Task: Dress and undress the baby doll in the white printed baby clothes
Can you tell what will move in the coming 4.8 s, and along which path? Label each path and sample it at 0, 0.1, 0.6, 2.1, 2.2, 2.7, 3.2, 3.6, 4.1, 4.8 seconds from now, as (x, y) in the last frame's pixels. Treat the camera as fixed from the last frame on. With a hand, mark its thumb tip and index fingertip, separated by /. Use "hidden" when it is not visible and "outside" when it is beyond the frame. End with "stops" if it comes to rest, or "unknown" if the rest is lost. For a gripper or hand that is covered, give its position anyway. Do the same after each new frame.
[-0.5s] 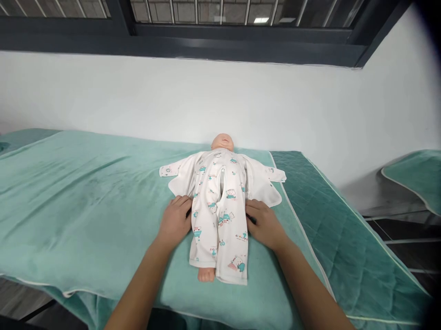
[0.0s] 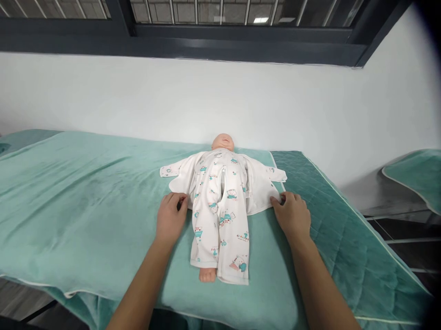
white printed baby shirt: (223, 168) (222, 167) (220, 169) (220, 171) (221, 169) (223, 175) (223, 178) stops
left hand: (186, 199)/(189, 201) (185, 198)/(187, 200) (183, 198)/(186, 199) (192, 173)/(192, 173) (210, 184)/(213, 185) (215, 146)/(216, 148) (220, 144)/(221, 145) (221, 147)/(222, 148) (220, 149)/(221, 148) (218, 151)/(222, 151)
right hand: (274, 197)/(279, 196) (274, 198)/(279, 201) (232, 192)/(230, 194) (229, 153)/(230, 155) (230, 153)/(230, 155) (231, 151)/(229, 153) (229, 146)/(226, 145) (224, 150)/(223, 148) (223, 152)/(223, 152) (225, 154)/(224, 154)

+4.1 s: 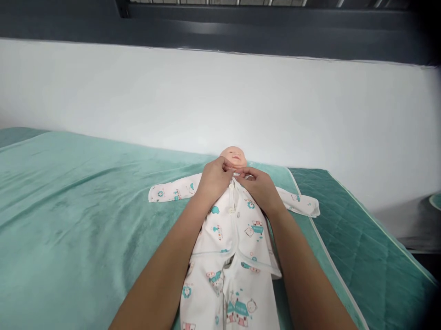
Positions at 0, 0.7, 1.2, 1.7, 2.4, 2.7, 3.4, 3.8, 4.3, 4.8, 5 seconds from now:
left hand: (231, 170)/(233, 168) (229, 172)/(234, 172) (232, 173)/(238, 174) (234, 172)/(238, 177) (236, 173)/(241, 176) (235, 172)/(236, 178) (230, 171)/(239, 172) (225, 184)/(236, 184) (230, 189)/(232, 190) (235, 189)/(236, 188) (235, 190)/(234, 188)
right hand: (236, 176)/(235, 174) (239, 178)/(237, 177) (244, 178)/(241, 180) (244, 178)/(241, 180) (244, 178)/(238, 178) (244, 178)/(238, 180) (241, 177)/(235, 174) (247, 189)/(246, 190) (243, 194)/(241, 194) (241, 195)/(238, 190) (239, 196)/(237, 190)

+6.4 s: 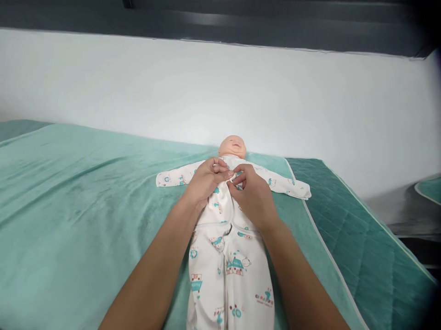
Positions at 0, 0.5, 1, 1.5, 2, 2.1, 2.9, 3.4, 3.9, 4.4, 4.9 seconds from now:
left hand: (238, 173)/(227, 169) (234, 174)/(227, 169) (231, 174)/(229, 169) (233, 194)/(230, 194) (231, 183)/(227, 185) (228, 180)/(225, 183) (237, 193)/(236, 195) (237, 194)/(234, 193) (236, 195)/(233, 196) (235, 196)/(232, 196) (230, 197)/(235, 190)
right hand: (233, 184)/(234, 173) (231, 184)/(233, 174) (232, 183)/(235, 173) (234, 202)/(246, 201) (239, 194)/(248, 206) (238, 199)/(246, 206) (242, 190)/(241, 202) (243, 189)/(240, 203) (236, 198)/(238, 200) stops

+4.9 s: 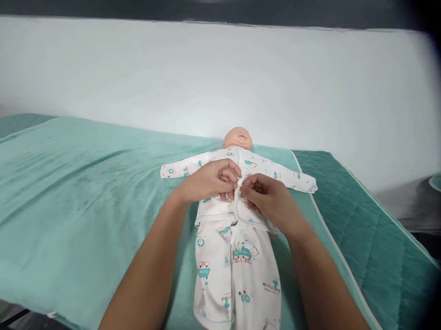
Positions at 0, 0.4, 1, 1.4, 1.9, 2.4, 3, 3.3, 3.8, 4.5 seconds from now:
left hand: (236, 188)/(240, 180) (237, 188)/(241, 181) (219, 160)/(219, 161) (211, 157)/(214, 157) (210, 157)/(213, 158) (206, 154)/(208, 155) (211, 159)/(215, 159) (213, 155)/(218, 155) (234, 164)/(237, 152) (241, 164)/(249, 157)
right hand: (242, 188)/(245, 193) (243, 188)/(244, 193) (235, 204)/(234, 203) (224, 215)/(225, 225) (220, 215)/(217, 216) (222, 215)/(219, 224) (218, 222)/(216, 232) (252, 183)/(247, 168) (234, 196)/(238, 165) (235, 193)/(236, 167)

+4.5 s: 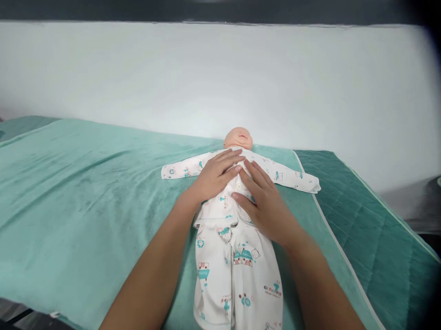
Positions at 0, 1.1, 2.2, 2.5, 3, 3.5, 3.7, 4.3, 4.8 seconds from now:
left hand: (242, 165)/(250, 158) (241, 159)/(248, 149) (178, 187)/(176, 169) (167, 174)/(170, 160) (157, 171)/(163, 155) (158, 174)/(160, 159) (158, 167)/(159, 162) (161, 172)/(163, 158) (163, 172)/(167, 163)
right hand: (236, 194)/(237, 167) (244, 163)/(238, 152) (292, 211)/(301, 186) (304, 193)/(308, 183) (312, 196)/(314, 185) (308, 197)/(310, 189) (309, 197)/(311, 188) (309, 198)/(316, 186) (311, 199)/(317, 186)

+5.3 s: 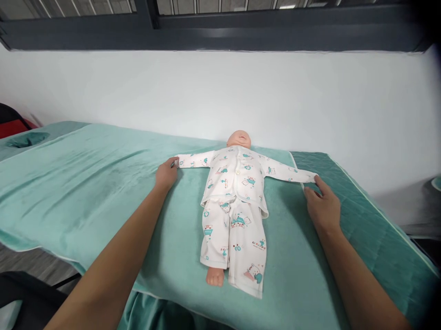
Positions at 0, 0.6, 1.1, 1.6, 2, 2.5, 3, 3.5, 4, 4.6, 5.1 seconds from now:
left hand: (175, 165)/(178, 158) (175, 165)/(177, 157) (172, 167)/(176, 159) (194, 257)/(196, 247) (204, 260)/(202, 257) (201, 262)/(197, 269) (195, 268)/(193, 276) (213, 292)/(219, 278) (234, 291)/(243, 282) (230, 281)/(237, 271) (248, 225)/(246, 212)
right hand: (307, 187)/(315, 176) (300, 189)/(306, 178) (302, 189)/(311, 179) (256, 292)/(259, 262) (230, 271)/(228, 264) (230, 279)/(235, 276) (230, 277)/(225, 277) (251, 307)/(254, 274) (263, 298)/(261, 292) (264, 313)/(261, 301) (263, 304)/(260, 299)

